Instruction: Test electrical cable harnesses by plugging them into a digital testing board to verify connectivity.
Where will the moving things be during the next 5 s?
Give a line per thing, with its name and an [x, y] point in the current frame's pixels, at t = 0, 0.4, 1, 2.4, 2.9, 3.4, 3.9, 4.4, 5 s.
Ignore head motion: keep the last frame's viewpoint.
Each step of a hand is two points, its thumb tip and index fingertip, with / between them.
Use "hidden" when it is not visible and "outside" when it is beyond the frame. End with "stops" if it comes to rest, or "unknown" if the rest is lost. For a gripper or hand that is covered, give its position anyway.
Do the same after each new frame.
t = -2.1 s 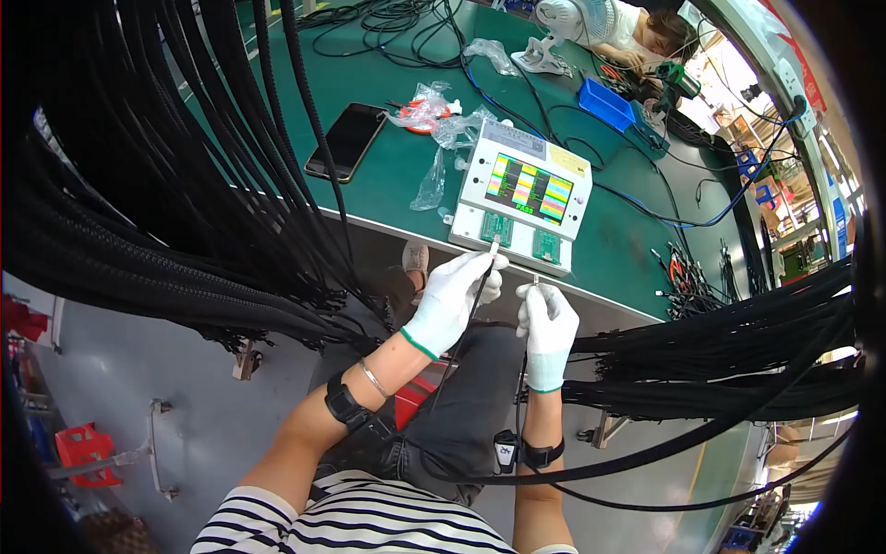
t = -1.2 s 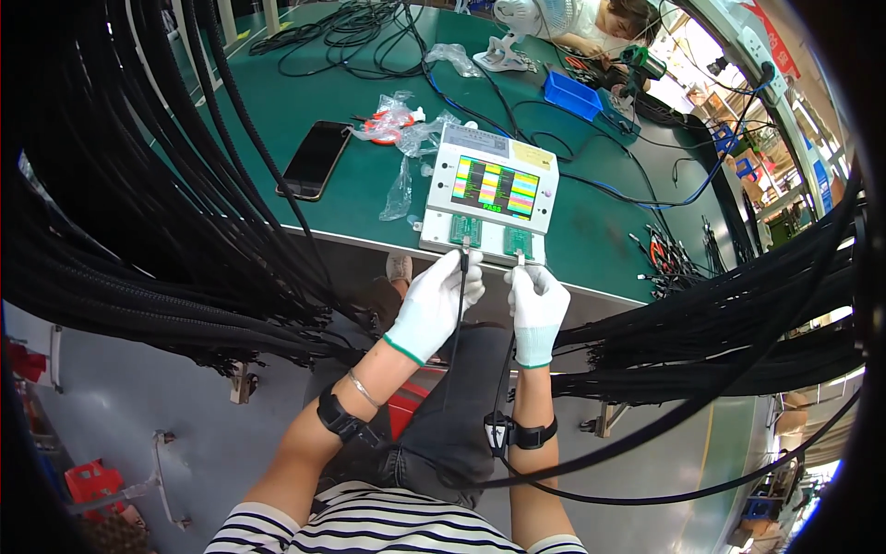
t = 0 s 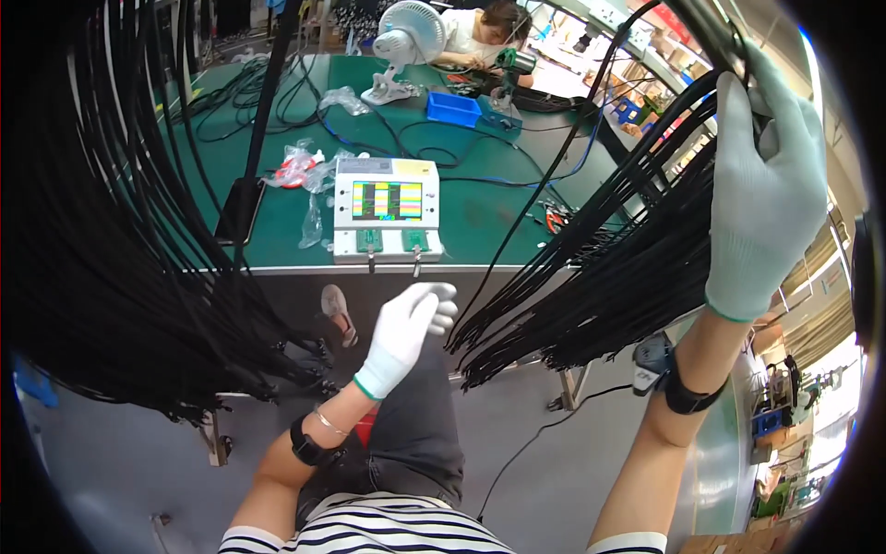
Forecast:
black braided cable: [267, 104] [267, 104] [267, 104] [175, 259] hidden hidden hidden hidden hidden
black braided cable: [554, 166] [549, 227] [560, 317] [411, 136] [473, 158] [473, 170] [448, 166] [423, 171] [349, 178]
left hand: [425, 292]/[441, 289] [445, 337]/[460, 353] [447, 349]/[450, 359] [378, 255]/[385, 272] [380, 270]/[387, 287] [384, 263]/[394, 290] [381, 263]/[395, 285] [423, 385]/[422, 383] [322, 266]/[348, 262]
right hand: [725, 96]/[753, 56] [427, 349]/[417, 335] [446, 333]/[431, 334] [425, 254]/[418, 269] [441, 266]/[425, 272] [430, 267]/[419, 277] [428, 266]/[424, 276] [426, 262]/[431, 266] [770, 118]/[782, 88]

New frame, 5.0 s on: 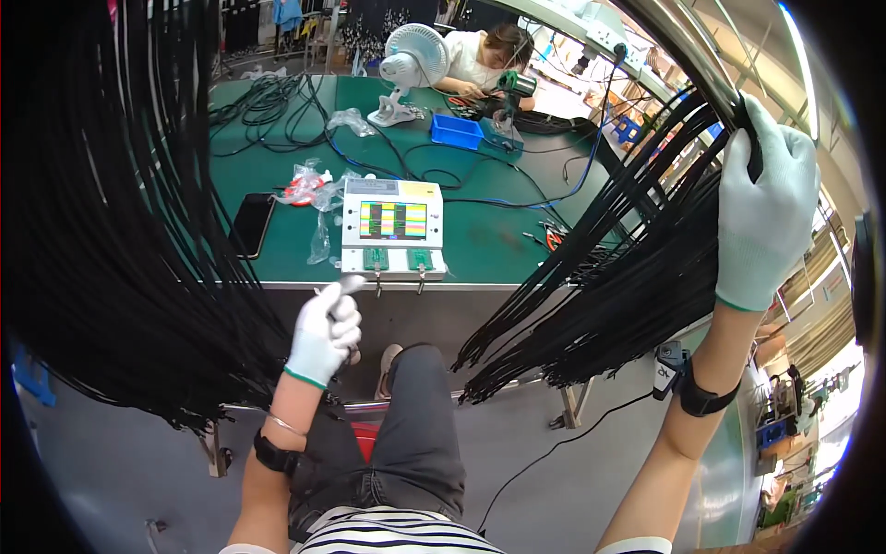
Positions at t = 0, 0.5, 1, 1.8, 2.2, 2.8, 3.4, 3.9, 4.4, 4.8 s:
black braided cable: [354, 198] [253, 214] [253, 214] [197, 283] [203, 279] hidden hidden hidden hidden hidden
black braided cable: [741, 122] [543, 154] [569, 303] [251, 202] [267, 196] [241, 208] [322, 201] [341, 198] [355, 198] [408, 194]
left hand: [326, 282]/[351, 279] [422, 359]/[443, 377] [428, 373]/[441, 383] [378, 273]/[388, 287] [380, 269]/[394, 283] [393, 287]/[402, 293] [383, 282]/[386, 289] [381, 271]/[385, 279] [360, 302]/[383, 315] [462, 392]/[464, 379]
right hand: [751, 127]/[761, 96] [506, 233]/[547, 190] [446, 399]/[440, 382] [427, 277]/[423, 293] [426, 272]/[420, 286] [412, 310]/[406, 310] [423, 293]/[407, 299] [425, 283]/[405, 294] [429, 278]/[407, 292] [430, 276]/[415, 284]

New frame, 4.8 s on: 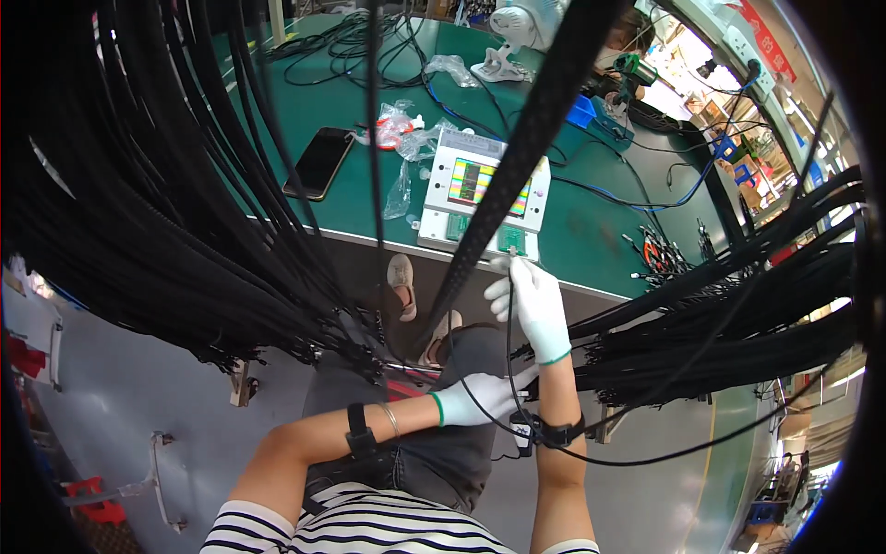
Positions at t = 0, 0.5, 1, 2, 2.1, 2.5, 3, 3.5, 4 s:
black braided cable: [519, 166] [264, 124] [264, 124] [264, 124] [264, 124] [343, 193] [422, 263] [472, 307] hidden
black braided cable: hidden hidden hidden [689, 339] [701, 355] [273, 167] [240, 173] [302, 143] [493, 121]
left hand: [516, 395]/[521, 380] [424, 269]/[452, 260] [493, 336]/[515, 350] [491, 355]/[498, 364] [500, 360]/[507, 364] [477, 284]/[479, 279] [455, 255]/[465, 262] [463, 250]/[465, 270] [463, 252]/[473, 270]

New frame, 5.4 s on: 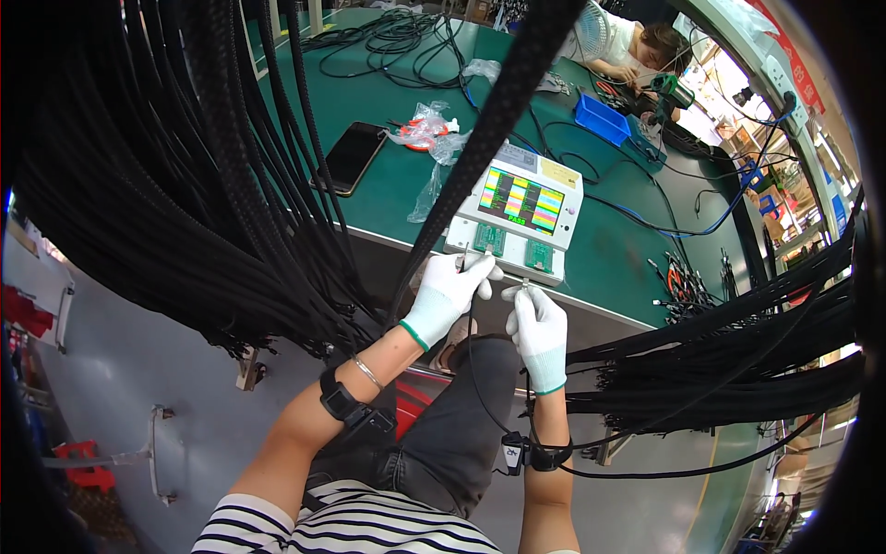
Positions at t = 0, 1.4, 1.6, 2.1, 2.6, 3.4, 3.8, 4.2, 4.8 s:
black braided cable: [485, 138] [670, 423] [332, 230] [332, 230] [332, 230] [332, 230] [417, 182] [598, 197] [539, 120]
black braided cable: hidden hidden hidden [727, 258] [681, 353] [724, 356] [706, 310] [721, 283] [736, 281]
left hand: [492, 260]/[499, 275] [473, 324]/[466, 272] [390, 230]/[418, 216] [504, 363]/[519, 377] [504, 358]/[511, 370] [520, 382]/[520, 390] [486, 407]/[485, 420] [433, 390]/[439, 401] [421, 344]/[428, 350]
right hand: [520, 294]/[506, 298] [677, 324]/[696, 301] unknown

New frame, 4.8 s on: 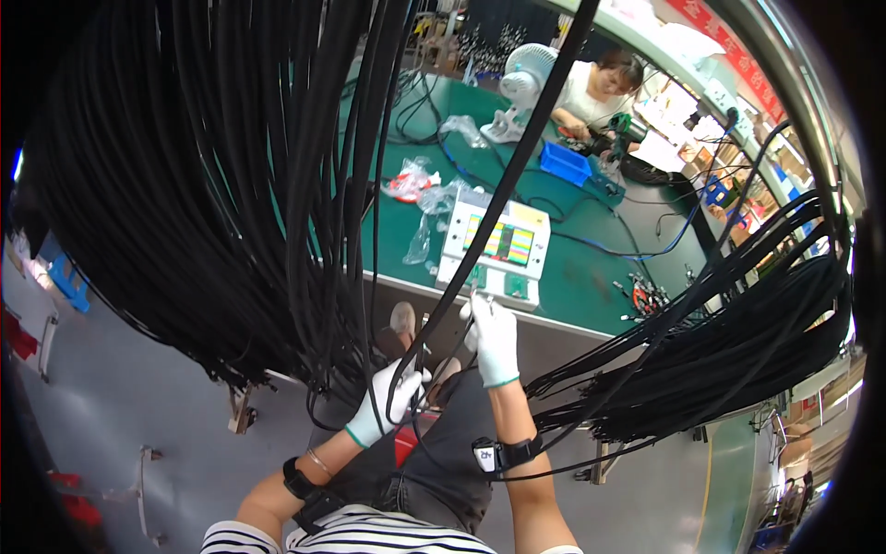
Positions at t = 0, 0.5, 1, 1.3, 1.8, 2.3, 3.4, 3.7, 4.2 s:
black braided cable: [512, 173] [615, 194] [615, 194] [629, 161] [436, 266] hidden hidden hidden hidden
black braided cable: [692, 284] [695, 232] [746, 234] [760, 244] [700, 131] [599, 121] hidden hidden hidden
small bunch of black cables: hidden hidden hidden hidden hidden [522, 254] [751, 26] [785, 67] [839, 174]
left hand: [418, 373]/[425, 377] [477, 405]/[477, 409] [487, 424]/[487, 423] [478, 421]/[483, 422] [402, 448]/[396, 425] [375, 469]/[369, 450] [419, 478]/[423, 447] [510, 453]/[551, 398] [513, 124]/[496, 64]
right hand: [478, 298]/[465, 317] [711, 307]/[664, 263] [763, 217]/[697, 139] [827, 195]/[722, 65] [696, 256]/[590, 214] [390, 213]/[359, 168] [771, 61]/[765, 70] [806, 126]/[803, 107] [836, 201]/[836, 200]

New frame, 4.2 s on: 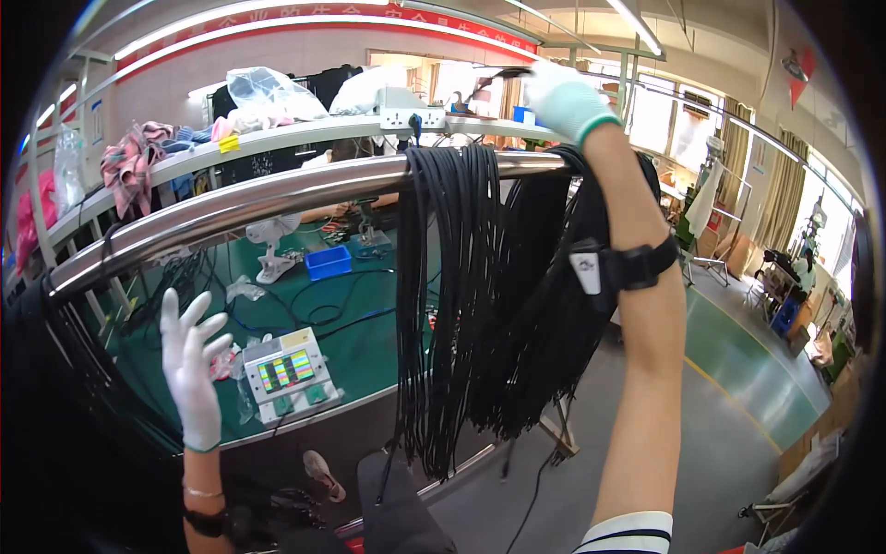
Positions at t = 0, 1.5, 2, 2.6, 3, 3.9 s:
small bunch of black cables: [509, 73] [693, 245] [633, 317] [616, 164] [639, 167] hidden
left hand: [188, 331]/[172, 291] [208, 398]/[218, 390] [227, 404]/[237, 401] [225, 413]/[235, 410] [137, 414]/[137, 398] [269, 441]/[275, 418]
right hand: [519, 99]/[526, 96] [689, 269]/[686, 264] [618, 330]/[628, 330] [621, 161]/[608, 152] [645, 162]/[638, 147] [523, 162]/[512, 131]

